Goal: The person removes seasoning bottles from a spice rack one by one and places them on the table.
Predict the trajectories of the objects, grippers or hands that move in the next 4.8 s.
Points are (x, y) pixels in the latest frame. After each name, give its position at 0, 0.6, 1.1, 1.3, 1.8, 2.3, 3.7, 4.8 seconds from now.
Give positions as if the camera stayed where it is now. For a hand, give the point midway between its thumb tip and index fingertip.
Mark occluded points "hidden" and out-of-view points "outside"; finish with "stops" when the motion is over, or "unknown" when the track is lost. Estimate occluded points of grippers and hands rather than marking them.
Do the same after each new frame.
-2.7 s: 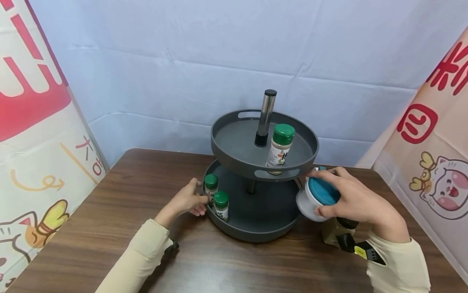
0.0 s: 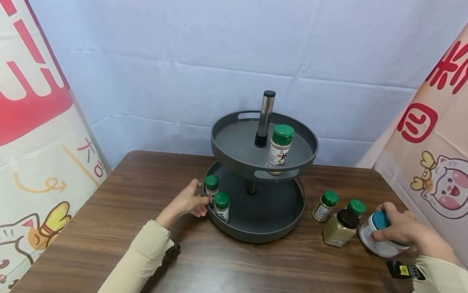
right hand: (379, 222) (380, 217) (377, 211) (374, 209) (356, 201) (331, 201) (303, 206) (305, 217)

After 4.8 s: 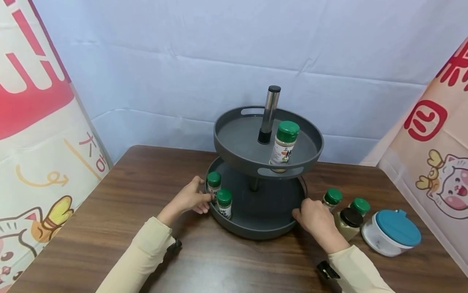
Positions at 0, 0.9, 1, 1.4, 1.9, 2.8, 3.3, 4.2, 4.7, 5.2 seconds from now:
small green-capped spice bottle: (214, 184) (214, 184) (214, 184) (214, 183) (214, 182) (212, 175) (207, 171) (183, 182) (181, 189) (182, 190)
left hand: (215, 189) (212, 178) (212, 179) (218, 180) (220, 179) (218, 172) (211, 167) (188, 178) (186, 185) (186, 185)
right hand: (307, 215) (306, 218) (306, 217) (305, 214) (308, 203) stops

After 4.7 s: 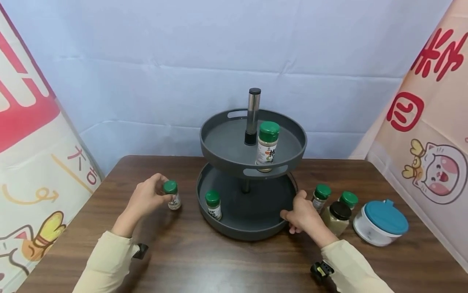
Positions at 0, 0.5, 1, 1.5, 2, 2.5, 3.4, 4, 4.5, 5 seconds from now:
small green-capped spice bottle: (214, 205) (214, 205) (214, 205) (214, 205) (214, 205) (214, 205) (214, 205) (215, 206) (212, 203) (207, 197)
left hand: (177, 191) (177, 191) (178, 189) (179, 186) (183, 186) (195, 188) (224, 199) (225, 201) (223, 195) (218, 190)

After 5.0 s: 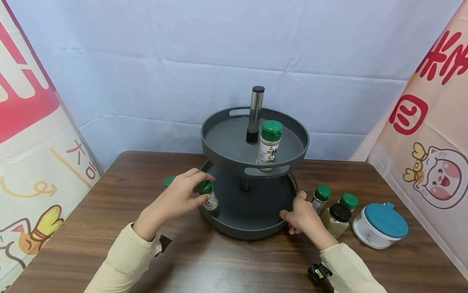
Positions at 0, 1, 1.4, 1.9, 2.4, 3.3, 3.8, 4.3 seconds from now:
small green-capped spice bottle: (207, 195) (173, 202) (162, 203) (155, 200) (154, 192) stops
left hand: (218, 189) (183, 196) (171, 197) (164, 193) (163, 184) (165, 182) (177, 182) (194, 188)

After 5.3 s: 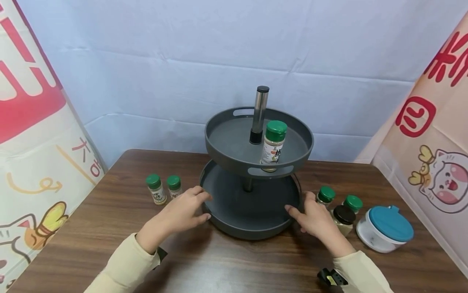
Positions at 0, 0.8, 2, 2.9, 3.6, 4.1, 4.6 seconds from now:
left hand: (217, 207) (240, 224) (227, 221) (211, 206) (224, 217) (235, 223) (237, 226)
right hand: (302, 198) (300, 228) (290, 247) (266, 272) (279, 258) (299, 244) (310, 242)

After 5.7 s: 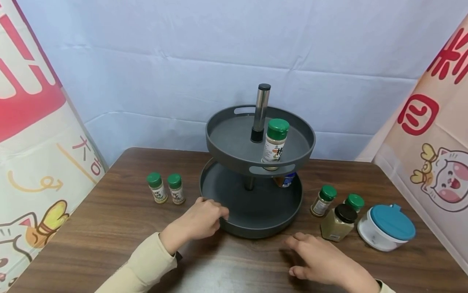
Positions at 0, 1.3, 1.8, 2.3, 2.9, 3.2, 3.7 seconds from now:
blue-lidded jar: (285, 179) (290, 188) (290, 187) (290, 187) (291, 188) (290, 192) (288, 199)
left hand: (227, 219) (214, 204) (231, 219) (242, 225) (238, 224) (230, 221) (218, 211)
right hand: (290, 259) (267, 272) (290, 254) (303, 240) (301, 244) (293, 249) (278, 259)

